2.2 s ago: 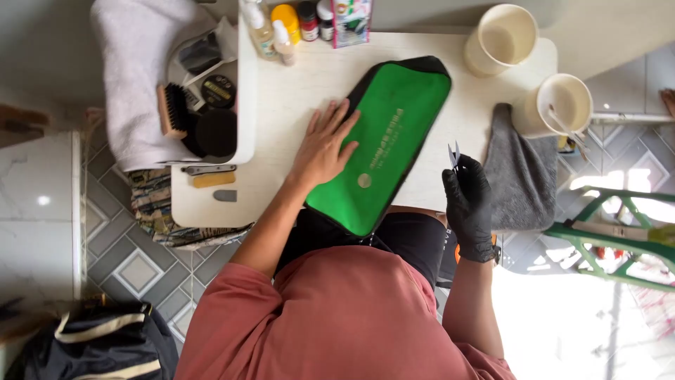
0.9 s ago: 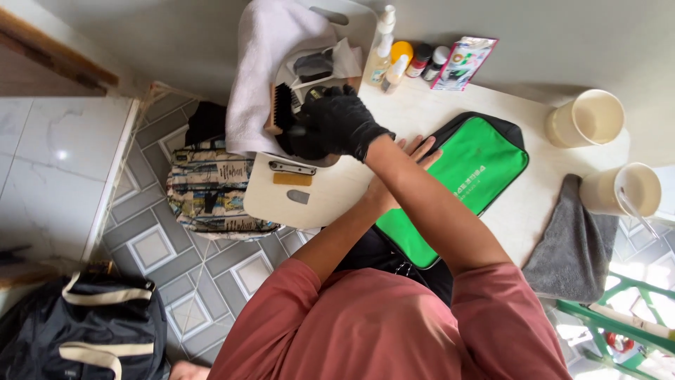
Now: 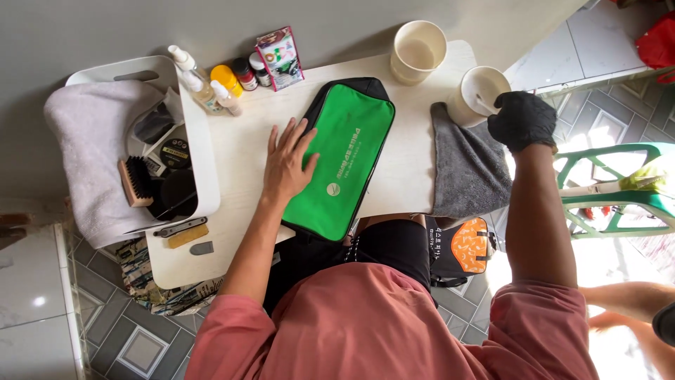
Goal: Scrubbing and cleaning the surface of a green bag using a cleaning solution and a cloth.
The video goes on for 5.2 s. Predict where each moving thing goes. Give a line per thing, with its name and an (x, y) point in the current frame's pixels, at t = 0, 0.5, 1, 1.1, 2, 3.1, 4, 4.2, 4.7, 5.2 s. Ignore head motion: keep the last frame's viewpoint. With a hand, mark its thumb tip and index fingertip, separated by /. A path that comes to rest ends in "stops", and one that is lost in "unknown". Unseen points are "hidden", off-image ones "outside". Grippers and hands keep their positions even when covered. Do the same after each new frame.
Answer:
green and black zip bag: (340, 156) (333, 149) (334, 145) stops
white toothbrush: (489, 108) (501, 74) (434, 30) (423, 44) (422, 41) (408, 63) (376, 156) (362, 178) (383, 157) (393, 143)
left hand: (317, 153)/(315, 129) (297, 182)/(289, 158) (285, 174)/(287, 159) (284, 174)/(287, 159) (282, 175)/(287, 159) (282, 170)/(286, 156) (330, 209)/(299, 155) (330, 210)/(299, 155) (322, 193)/(299, 154) (300, 187)/(299, 157)
right hand: (494, 117)/(493, 105) (531, 85)/(523, 78) (454, 32)/(444, 26) (440, 42)/(430, 40) (440, 38)/(430, 38) (434, 86)/(425, 78) (390, 170)/(383, 163) (384, 185)/(378, 181) (403, 170)/(397, 162) (412, 158)/(404, 147)

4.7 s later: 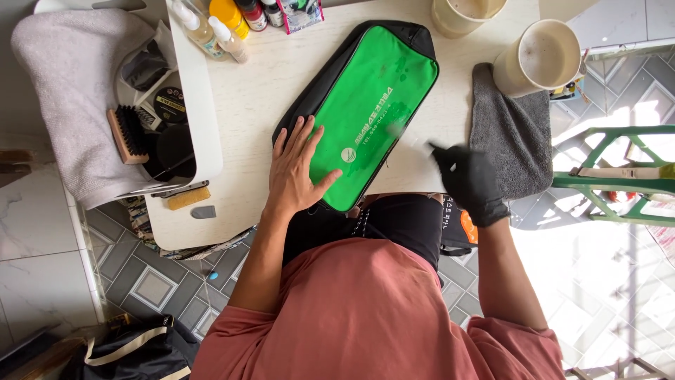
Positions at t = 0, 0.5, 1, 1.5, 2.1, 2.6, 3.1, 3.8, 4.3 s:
white toothbrush: (415, 139) (428, 124) (403, 153) (402, 139) (390, 148) (433, 109) (399, 141) (429, 97) (431, 103)
left hand: (344, 173)/(323, 128) (320, 164)/(323, 131) stops
right hand: (435, 156)/(429, 147) (447, 144)/(441, 131) (425, 162)/(418, 156) (421, 148)/(416, 140) (414, 156)/(406, 148) (448, 131)/(445, 117) (419, 150)/(412, 142) (445, 119)/(441, 103) (451, 117)/(444, 107)

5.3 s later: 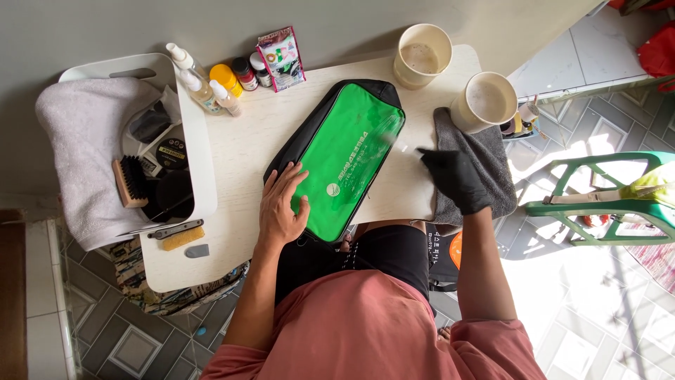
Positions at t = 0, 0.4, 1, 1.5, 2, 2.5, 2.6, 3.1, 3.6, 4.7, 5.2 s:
white toothbrush: (407, 148) (403, 150) (412, 129) (400, 142) (440, 66) (433, 58) (437, 57) (374, 150) (377, 142) (364, 144) (372, 133)
right hand: (424, 161)/(418, 151) (416, 156)/(413, 150) (427, 142)/(422, 133) (411, 150)/(405, 144) (457, 82)/(453, 72) (452, 63)/(440, 60) (453, 67)/(448, 61) (393, 158)/(386, 150) (392, 151)/(384, 145) (384, 150)/(374, 142) (389, 140)/(382, 135)

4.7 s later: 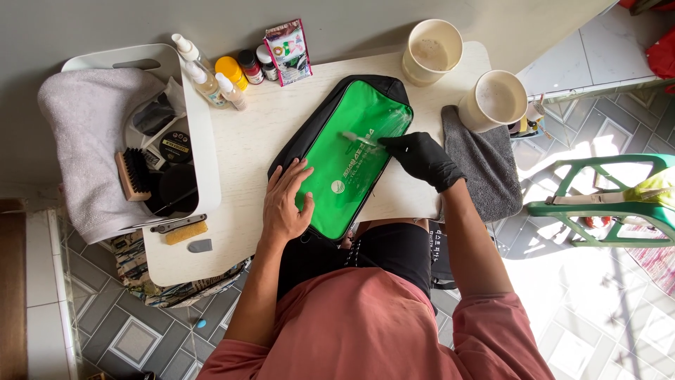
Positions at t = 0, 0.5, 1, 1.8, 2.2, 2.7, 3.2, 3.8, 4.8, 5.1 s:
white toothbrush: (369, 141) (378, 130) (387, 122) (390, 114) (373, 138) (443, 55) (421, 85) (392, 144) (384, 104) (384, 102)
left hand: (308, 196)/(313, 170) (308, 197)/(313, 171) (308, 196)/(313, 170) (307, 196)/(313, 170) (308, 197)/(313, 171) (299, 186)/(296, 169) (313, 212)/(284, 169) (323, 234)/(284, 167) stops
right hand: (389, 148)/(379, 139) (395, 138)/(388, 133) (402, 133)/(394, 127) (405, 130)/(397, 119) (388, 143)/(379, 138) (462, 63)/(455, 71) (439, 96)/(430, 90) (404, 154)/(398, 150) (399, 120)/(396, 114) (398, 117)/(394, 113)

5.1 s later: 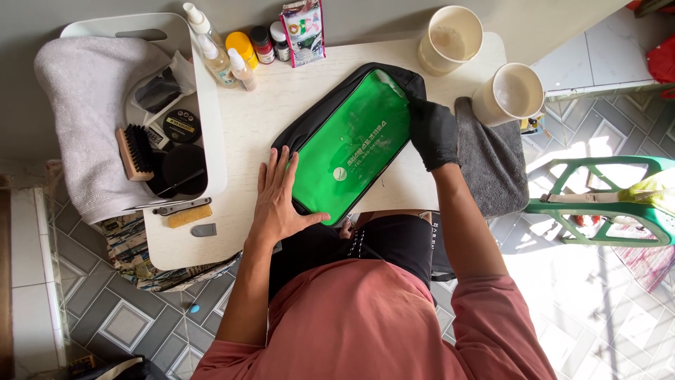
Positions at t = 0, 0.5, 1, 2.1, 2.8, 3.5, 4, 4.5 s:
white toothbrush: (398, 90) (379, 110) (454, 45) (431, 127) (438, 133) (409, 171) (423, 115) (413, 112)
right hand: (411, 105)/(407, 101) (395, 116)/(390, 113) (472, 54)/(465, 47) (442, 145)/(436, 135) (448, 154)/(444, 142) (431, 181)/(424, 170) (437, 128)/(433, 124) (430, 126)/(426, 120)

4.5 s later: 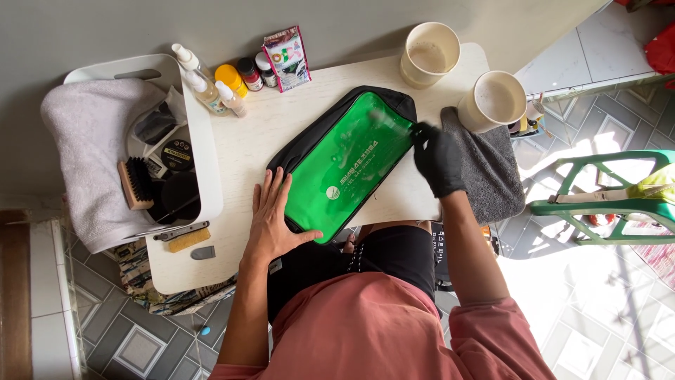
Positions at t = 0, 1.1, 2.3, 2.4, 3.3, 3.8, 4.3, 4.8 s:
white toothbrush: (399, 125) (354, 129) (373, 126) (355, 149) (352, 138) (344, 172) (397, 125) (377, 157)
right hand: (417, 137)/(412, 131) (373, 131)/(371, 128) (385, 143)/(379, 137) (370, 163)/(364, 159) (369, 147)/(362, 143) (368, 178)/(360, 173) (415, 142)/(410, 134) (388, 167)/(382, 158)

